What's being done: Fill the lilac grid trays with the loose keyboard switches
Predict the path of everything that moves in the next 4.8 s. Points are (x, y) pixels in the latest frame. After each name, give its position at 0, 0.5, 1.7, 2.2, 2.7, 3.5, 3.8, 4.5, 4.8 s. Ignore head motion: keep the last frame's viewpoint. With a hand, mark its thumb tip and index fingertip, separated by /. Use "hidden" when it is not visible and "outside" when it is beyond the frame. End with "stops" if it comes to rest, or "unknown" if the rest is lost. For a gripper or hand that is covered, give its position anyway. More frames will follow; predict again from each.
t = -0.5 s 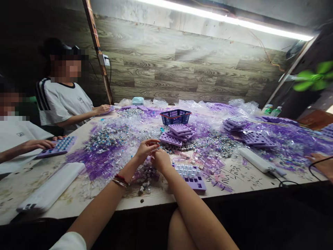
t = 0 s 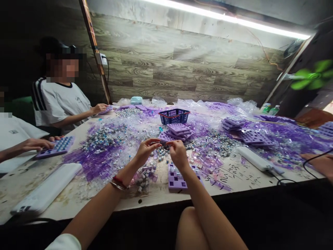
left hand: (161, 144)/(160, 141) (180, 179)/(181, 177) (172, 182)/(179, 179) (171, 185)/(177, 182) (171, 183)/(175, 184) (172, 182)/(175, 185) (172, 183)/(174, 185) (171, 185)/(168, 180) (172, 185)/(169, 183)
right hand: (172, 146)/(167, 144) (196, 171)/(193, 166) (193, 182)/(187, 178) (193, 181)/(188, 177) (194, 180)/(188, 177) (195, 178)/(189, 175) (194, 177)/(189, 174) (176, 183)/(173, 181) (175, 185)/(172, 185)

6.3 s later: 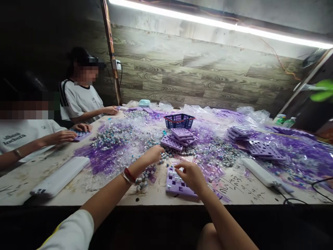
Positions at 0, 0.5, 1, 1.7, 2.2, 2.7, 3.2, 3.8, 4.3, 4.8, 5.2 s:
left hand: (159, 156)/(164, 158) (153, 151)/(155, 150) (141, 169)/(141, 165) (169, 186)/(172, 183) (182, 186)/(185, 184) (184, 184)/(185, 184) (184, 182)/(184, 184) (182, 183)/(183, 180) (182, 183)/(183, 183) (182, 184)/(183, 187) (183, 184)/(183, 189)
right hand: (176, 170)/(173, 170) (169, 163)/(165, 161) (154, 164)/(147, 159) (182, 164)/(179, 161) (199, 176)/(197, 175) (196, 176)/(194, 175) (196, 177)/(194, 175) (188, 185)/(184, 181) (186, 185)/(183, 187) (187, 185)/(185, 191) (187, 185)/(187, 193)

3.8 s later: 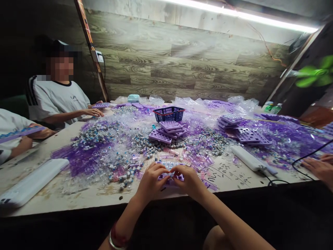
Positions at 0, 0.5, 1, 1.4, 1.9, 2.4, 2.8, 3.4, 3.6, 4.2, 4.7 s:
left hand: (168, 176)/(170, 174) (169, 176)/(170, 177) (170, 178)/(170, 181) (170, 178)/(171, 182) (171, 179)/(172, 177) (170, 178)/(171, 174) (169, 182)/(171, 178) (174, 192)/(169, 161) (172, 189)/(169, 161) (167, 181)/(167, 162) (168, 181)/(167, 160)
right hand: (175, 177)/(170, 175) (173, 178)/(169, 180) (174, 178)/(172, 184) (174, 178)/(174, 186) (172, 178)/(170, 183) (175, 174)/(178, 176) (172, 176)/(181, 164) (171, 177)/(181, 158) (169, 177)/(178, 161) (168, 178)/(177, 164) (169, 178)/(179, 164)

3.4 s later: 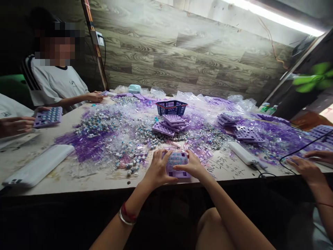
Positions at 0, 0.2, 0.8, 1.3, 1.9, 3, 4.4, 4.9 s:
lilac grid tray partly filled with switches: (174, 162) (173, 162) (173, 161) (173, 161) (169, 168) (169, 168) (171, 166) (171, 166)
left hand: (177, 179)/(173, 151) (175, 176)/(173, 151) (171, 169)/(172, 152) (172, 169)/(172, 151) (146, 147)/(149, 146) (164, 157)/(166, 158) (169, 163)/(171, 157) (169, 163)/(171, 158)
right hand: (174, 166)/(183, 150) (173, 166)/(180, 152) (173, 166)/(180, 155) (173, 167)/(182, 155) (166, 152)/(167, 147) (173, 162)/(173, 161) (175, 165)/(172, 167) (174, 165)/(172, 165)

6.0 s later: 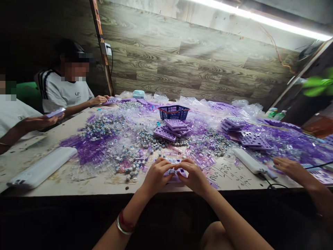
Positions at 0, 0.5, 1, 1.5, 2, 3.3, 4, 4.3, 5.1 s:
lilac grid tray partly filled with switches: (173, 171) (174, 171) (172, 169) (169, 165) (167, 166) (173, 167) (173, 166) (172, 164) (175, 157)
left hand: (174, 173)/(177, 167) (174, 172)/(176, 170) (174, 170)/(175, 172) (172, 167)/(175, 169) (170, 171)/(175, 170) (171, 168)/(172, 169) (171, 179)/(173, 154) (173, 176)/(174, 151) (175, 164)/(173, 147)
right hand: (179, 172)/(174, 170) (177, 173)/(175, 173) (177, 170)/(174, 176) (177, 169)/(177, 174) (178, 171)/(177, 176) (175, 165)/(177, 169) (174, 168)/(182, 169) (174, 167)/(181, 164) (178, 164)/(176, 155)

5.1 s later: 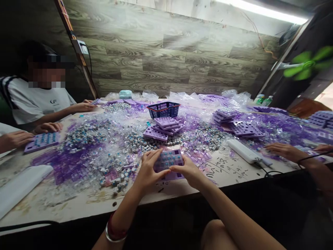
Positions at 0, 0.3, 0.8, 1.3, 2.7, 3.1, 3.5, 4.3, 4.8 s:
lilac grid tray partly filled with switches: (166, 160) (165, 162) (167, 163) (168, 164) (165, 166) (166, 165) (165, 167) stops
left hand: (168, 169)/(164, 149) (168, 172)/(163, 151) (169, 172)/(162, 154) (170, 174)/(164, 155) (168, 173)/(162, 156) (168, 171)/(162, 156) (167, 175)/(161, 157) (167, 174)/(168, 170) (165, 173)/(168, 170)
right hand: (170, 168)/(168, 158) (168, 170)/(167, 160) (169, 171)/(168, 159) (170, 172)/(170, 161) (169, 176)/(169, 160) (167, 175)/(169, 160) (168, 176)/(169, 161) (168, 171)/(168, 161) (171, 173)/(170, 161)

